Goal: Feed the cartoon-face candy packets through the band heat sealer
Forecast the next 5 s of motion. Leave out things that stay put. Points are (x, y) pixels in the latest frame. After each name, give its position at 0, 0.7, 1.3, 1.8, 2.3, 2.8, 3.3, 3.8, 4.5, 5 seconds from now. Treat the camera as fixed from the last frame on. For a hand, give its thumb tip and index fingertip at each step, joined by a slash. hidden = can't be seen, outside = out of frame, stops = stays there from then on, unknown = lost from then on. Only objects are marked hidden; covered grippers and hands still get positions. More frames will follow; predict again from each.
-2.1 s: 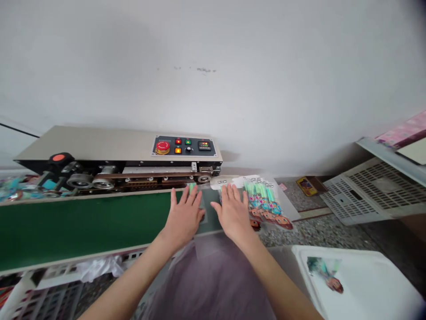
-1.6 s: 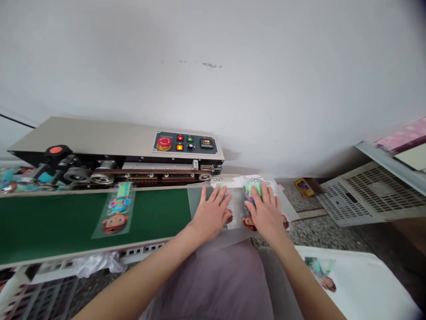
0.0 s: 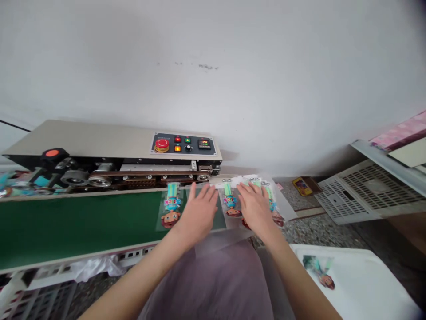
cartoon-face candy packet: (231, 201) (228, 206) (218, 205) (218, 205) (211, 205) (154, 206) (154, 206) hidden hidden hidden
cartoon-face candy packet: hidden (246, 210) (246, 210) (245, 209) (231, 204) (222, 204) (222, 204) (217, 204) (146, 209) (146, 209)
cartoon-face candy packet: hidden hidden hidden hidden hidden hidden (234, 203) (234, 204) (227, 206) (218, 206)
left hand: (217, 206)/(220, 193) (242, 212)/(239, 196) (229, 213)/(228, 196) (229, 215)/(227, 197) (222, 213)/(220, 196) (213, 208)/(217, 195) (218, 211)/(223, 195) (212, 213)/(223, 196) (217, 208)/(223, 194) (222, 210)/(227, 196)
right hand: (241, 194)/(235, 186) (249, 185)/(240, 176) (235, 192)/(224, 183) (247, 190)/(242, 180) (230, 201)/(233, 188) (225, 200)/(230, 189) (237, 202)/(235, 191) (234, 205)/(232, 193) (235, 206)/(233, 194) (232, 187)/(222, 185)

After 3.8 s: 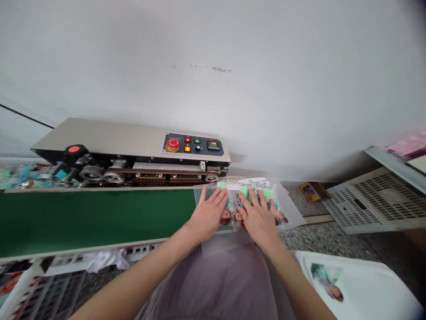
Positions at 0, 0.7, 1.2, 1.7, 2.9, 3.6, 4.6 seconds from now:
cartoon-face candy packet: (224, 205) (155, 206) (155, 206) hidden hidden hidden hidden
cartoon-face candy packet: (241, 206) (235, 208) (225, 208) (224, 207) (144, 207) (144, 207) hidden
cartoon-face candy packet: hidden (242, 209) (239, 211) (240, 210) (226, 206) (144, 208) hidden
cartoon-face candy packet: hidden hidden hidden hidden (245, 206) (229, 206) (86, 214)
cartoon-face candy packet: hidden hidden hidden hidden hidden (243, 206) (219, 206)
left hand: (219, 214)/(230, 197) (224, 209)/(231, 195) (229, 212)/(234, 198) (231, 212)/(233, 197) (235, 213)/(235, 197) (236, 213)/(236, 197) (222, 211)/(223, 196)
right hand: (241, 207)/(239, 194) (242, 208)/(240, 196) (240, 189)/(229, 186) (244, 192)/(234, 186) (242, 202)/(246, 190) (246, 206)/(246, 193) (241, 207)/(234, 193)

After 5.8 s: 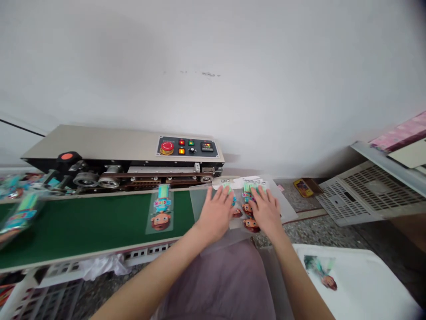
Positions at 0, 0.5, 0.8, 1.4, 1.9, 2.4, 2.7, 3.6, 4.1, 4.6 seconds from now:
cartoon-face candy packet: (231, 202) (228, 207) (227, 207) (216, 205) (164, 206) (164, 206) (164, 206) hidden hidden hidden
cartoon-face candy packet: (250, 212) (245, 212) (245, 212) (240, 210) (233, 211) (234, 210) (223, 206) (117, 213) (117, 213) hidden
cartoon-face candy packet: hidden hidden hidden hidden (242, 208) (243, 216) (240, 216) (230, 211) (229, 212) (225, 209)
left hand: (232, 208)/(231, 194) (235, 213)/(235, 197) (234, 214)/(234, 198) (224, 213)/(223, 197) (215, 208)/(226, 197) (244, 213)/(244, 200) (232, 213)/(232, 199) (233, 220)/(232, 202) (233, 220)/(232, 202) (232, 217)/(234, 202)
right hand: (251, 200)/(250, 190) (237, 190)/(228, 182) (239, 192)/(227, 185) (241, 204)/(243, 191) (235, 205)/(238, 191) (251, 207)/(249, 197) (246, 210)/(243, 199) (240, 197)/(229, 189) (239, 197)/(230, 190) (248, 204)/(249, 192)

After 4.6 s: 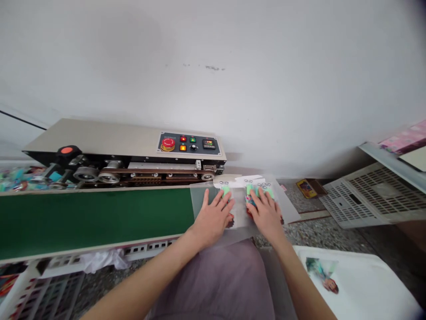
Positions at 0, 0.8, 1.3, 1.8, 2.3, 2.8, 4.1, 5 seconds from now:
cartoon-face candy packet: (226, 208) (163, 207) (163, 207) hidden hidden hidden hidden hidden
cartoon-face candy packet: (252, 203) (232, 204) (217, 204) (170, 203) (170, 203) (170, 203) hidden hidden
cartoon-face candy packet: hidden (241, 204) (232, 203) (226, 202) (195, 204) (123, 208) hidden hidden
cartoon-face candy packet: hidden hidden hidden (253, 200) (228, 203) (231, 203) (154, 203) hidden
cartoon-face candy packet: (273, 204) (259, 203) (258, 201) (263, 202) (260, 203) (260, 203) (220, 202) hidden
left hand: (233, 216)/(235, 201) (228, 204)/(227, 191) (215, 206)/(222, 193) (222, 205)/(224, 193) (209, 205)/(208, 191) (232, 215)/(233, 201) (159, 232)/(166, 214) unknown
right hand: (250, 203)/(251, 192) (236, 204)/(236, 192) (233, 204)/(228, 191) (248, 197)/(246, 187) (224, 200)/(226, 189) (232, 189)/(223, 183) (214, 201)/(219, 187) (349, 280)/(349, 276)

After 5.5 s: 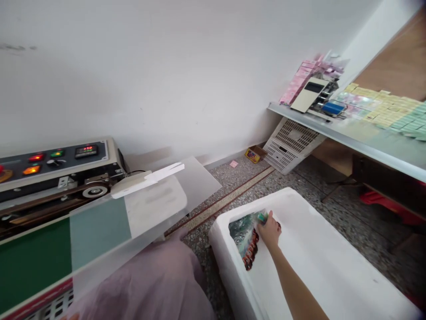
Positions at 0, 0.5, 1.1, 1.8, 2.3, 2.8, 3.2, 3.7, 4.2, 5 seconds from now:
cartoon-face candy packet: (262, 220) (284, 221) (107, 272) (54, 270) (123, 219) (136, 205) (122, 212) (108, 223) outside outside
cartoon-face candy packet: (263, 220) (283, 220) (133, 253) (102, 246) (134, 217) (139, 203) (136, 207) (127, 217) (103, 221) hidden
cartoon-face candy packet: (264, 221) (284, 221) (151, 241) (125, 235) (147, 212) (162, 194) (164, 195) (154, 200) (153, 202) outside
cartoon-face candy packet: (264, 221) (284, 221) (153, 241) (130, 234) (152, 211) (167, 192) (168, 193) (160, 197) (160, 198) (121, 214)
right hand: (261, 222)/(271, 212) (276, 219)/(274, 221) (123, 263)/(138, 226) (95, 237)/(123, 213) (128, 209)/(144, 196) (157, 188)/(163, 179) (159, 190)/(160, 175) (145, 199)/(147, 187) (153, 202)/(156, 188) (117, 215)/(120, 198)

